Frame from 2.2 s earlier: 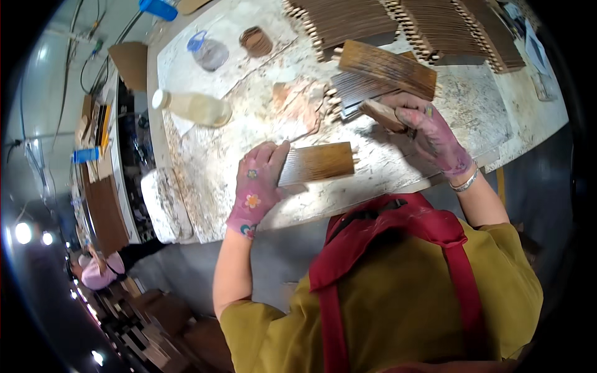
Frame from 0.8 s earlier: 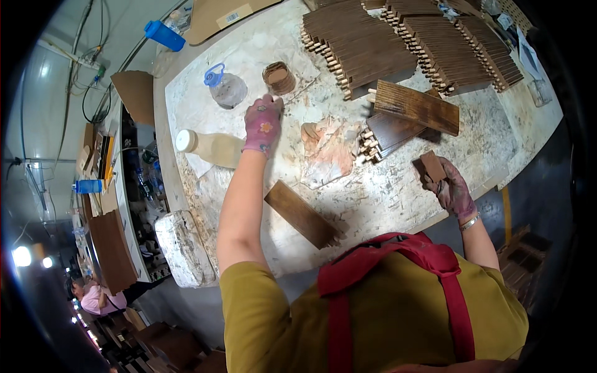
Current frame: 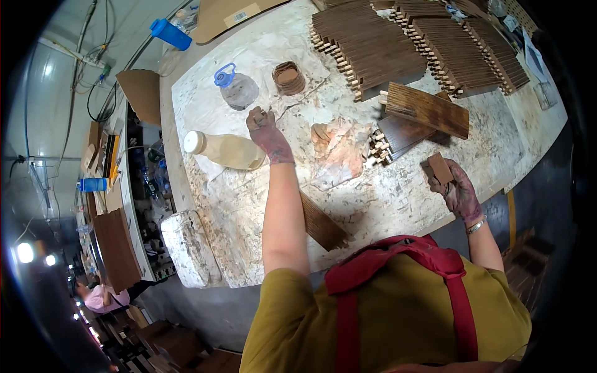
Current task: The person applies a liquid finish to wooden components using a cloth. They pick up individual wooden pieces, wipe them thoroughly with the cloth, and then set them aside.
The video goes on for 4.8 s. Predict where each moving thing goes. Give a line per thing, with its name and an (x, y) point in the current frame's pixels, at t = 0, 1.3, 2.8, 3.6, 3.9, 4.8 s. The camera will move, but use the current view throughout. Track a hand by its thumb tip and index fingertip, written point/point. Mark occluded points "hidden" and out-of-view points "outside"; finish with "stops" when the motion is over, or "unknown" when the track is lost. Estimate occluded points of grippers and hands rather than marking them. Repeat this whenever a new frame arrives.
small brown sanding block: (439, 169) (429, 180) (435, 171) stops
thin pale applicator stick: hidden hidden (281, 193) (303, 196) stops
left hand: (261, 115)/(257, 109) (263, 68)/(260, 67) (268, 191)/(273, 183) (294, 194)/(293, 185) (290, 192)/(290, 185) (286, 190)/(288, 183)
right hand: (456, 167)/(438, 159) (448, 176)/(429, 170) (450, 169)/(432, 163) stops

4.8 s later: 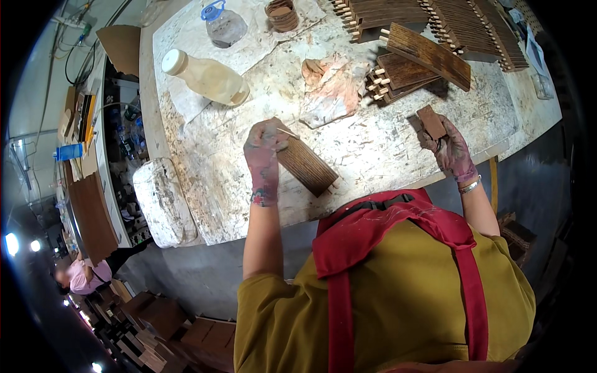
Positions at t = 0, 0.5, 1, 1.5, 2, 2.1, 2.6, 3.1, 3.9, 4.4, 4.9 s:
thin pale applicator stick: (287, 133) (288, 135) (289, 134) (286, 132) (266, 54) (266, 54) (289, 133) (289, 136) (288, 136) (289, 135) (280, 124)
left hand: (271, 130)/(273, 122) (275, 120)/(279, 123) (278, 124)/(280, 122) (277, 120)/(275, 118) (256, 58)/(255, 54) (255, 52)/(253, 49) (279, 116)/(278, 118) (282, 123)/(280, 124) (279, 125)/(277, 124) (279, 123)/(278, 123) (270, 115)/(268, 114)

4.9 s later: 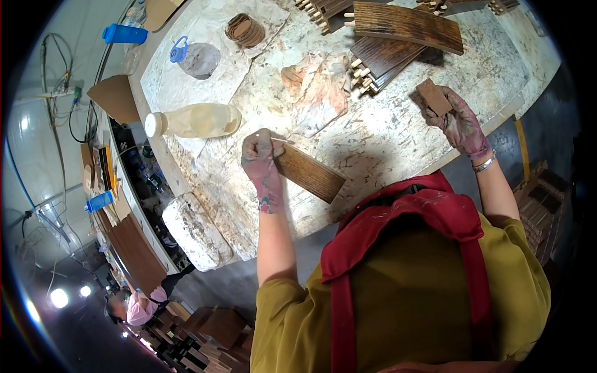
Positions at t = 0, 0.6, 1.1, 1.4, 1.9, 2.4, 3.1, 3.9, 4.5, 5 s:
glossy brown wooden slat with dowels: (308, 172) (308, 172) (308, 172) (308, 172) (308, 172) (308, 172) (308, 172) (310, 172) (295, 173) (285, 180)
small brown sanding block: (433, 98) (433, 98) (434, 98) (433, 96) (435, 99) (437, 98) (437, 93) (305, 217) (302, 209) (394, 123)
white-capped bottle of yellowish liquid: (195, 121) (195, 121) (195, 121) (201, 115) (152, 106) (163, 95) stops
stained peach-white cloth: (315, 90) (315, 90) (315, 90) (315, 90) (315, 90) (315, 90) (315, 90) (300, 138) (284, 116) (268, 112)
left hand: (265, 134)/(265, 133) (237, 66)/(229, 61) (188, 145)/(154, 149) (194, 108)/(171, 110) (139, 93)/(123, 99) (157, 95)/(136, 104) (329, 93)/(310, 59) (308, 138)/(301, 121) (292, 114)/(271, 92) (337, 193)/(335, 179)
right hand: (453, 92)/(429, 88) (451, 92)/(428, 87) (452, 93)/(431, 88) (451, 92)/(430, 88) (452, 94)/(433, 89) (454, 94)/(433, 89) (453, 90)/(432, 86) (314, 211)/(305, 206) (312, 199)/(303, 198) (412, 108)/(393, 107)

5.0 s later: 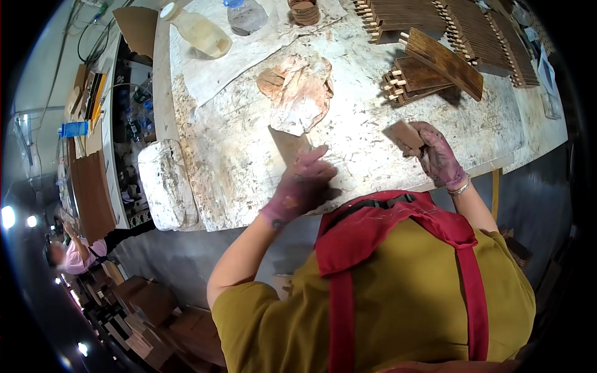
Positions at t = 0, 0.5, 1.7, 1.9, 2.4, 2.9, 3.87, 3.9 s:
glossy brown wooden slat with dowels: (293, 151) (290, 166) (309, 155) (312, 151) (323, 154) stops
small brown sanding block: (404, 137) (410, 125) (413, 124) (413, 124) (401, 122) (410, 124) (436, 152) (445, 151)
left hand: (331, 185)/(334, 170) (290, 180)/(307, 168) (301, 179)/(300, 148) (298, 173)/(296, 147) (293, 170)/(289, 144) (289, 120)/(285, 93) (443, 79)/(438, 38) (443, 79)/(435, 38)
right hand: (425, 129)/(407, 124) (430, 120)/(407, 117) (434, 122)/(410, 115) (426, 124)/(408, 116) (416, 121)/(399, 118) (425, 121)/(404, 115) (448, 147)/(427, 139) (456, 144)/(437, 136)

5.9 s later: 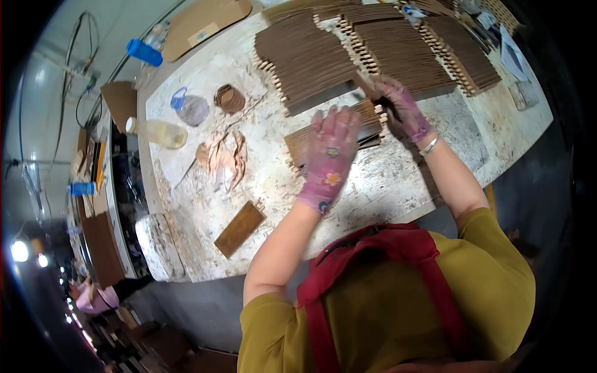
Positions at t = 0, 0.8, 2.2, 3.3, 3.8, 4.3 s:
glossy brown wooden slat with dowels: (333, 132) (324, 143) (334, 131) (343, 118) (344, 127) (345, 124)
small brown sanding block: (368, 87) (286, 130) (382, 127) (422, 128) (374, 95) (396, 128)
left hand: (357, 144)/(355, 115) (358, 139)/(355, 123) (313, 134)/(310, 121) (336, 142)/(336, 114) (340, 149)/(334, 107) (347, 142)/(341, 104)
right hand: (378, 86)/(369, 82) (299, 138)/(288, 136) (392, 138)/(388, 126) (424, 136)/(423, 119) (378, 101)/(376, 91) (404, 133)/(401, 121)

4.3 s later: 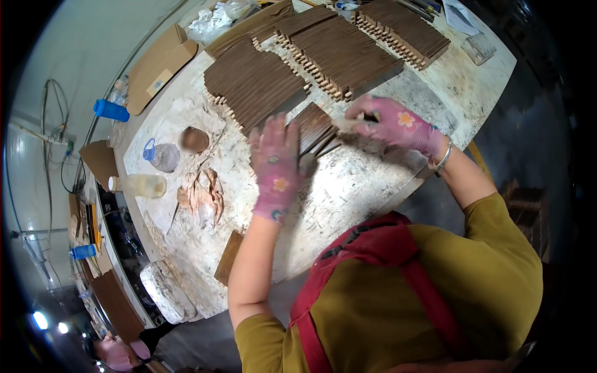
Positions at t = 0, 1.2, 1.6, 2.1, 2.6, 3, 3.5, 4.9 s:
glossy brown wooden slat with dowels: (302, 134) (291, 144) (289, 147) (299, 129) (289, 142) (285, 150) (297, 137) (306, 131)
small brown sanding block: (347, 125) (274, 131) (276, 132) (259, 173) (255, 123) (268, 108) (307, 74) hidden
stained peach-white cloth: (201, 197) (201, 197) (201, 197) (201, 197) (201, 197) (201, 197) (201, 197) (294, 126)
left hand: (308, 151)/(293, 117) (328, 147)/(321, 135) (331, 149)/(318, 130) (334, 152)/(325, 136) (333, 151)/(320, 136) (273, 179)/(244, 156) (285, 169)/(261, 140) (299, 129)/(303, 112)
right hand: (355, 128)/(351, 117) (275, 141)/(272, 135) (279, 136)/(278, 127) (281, 176)/(265, 181) (259, 130)/(256, 120) (270, 118)/(270, 109) (313, 80)/(311, 76) (262, 209)/(252, 202)

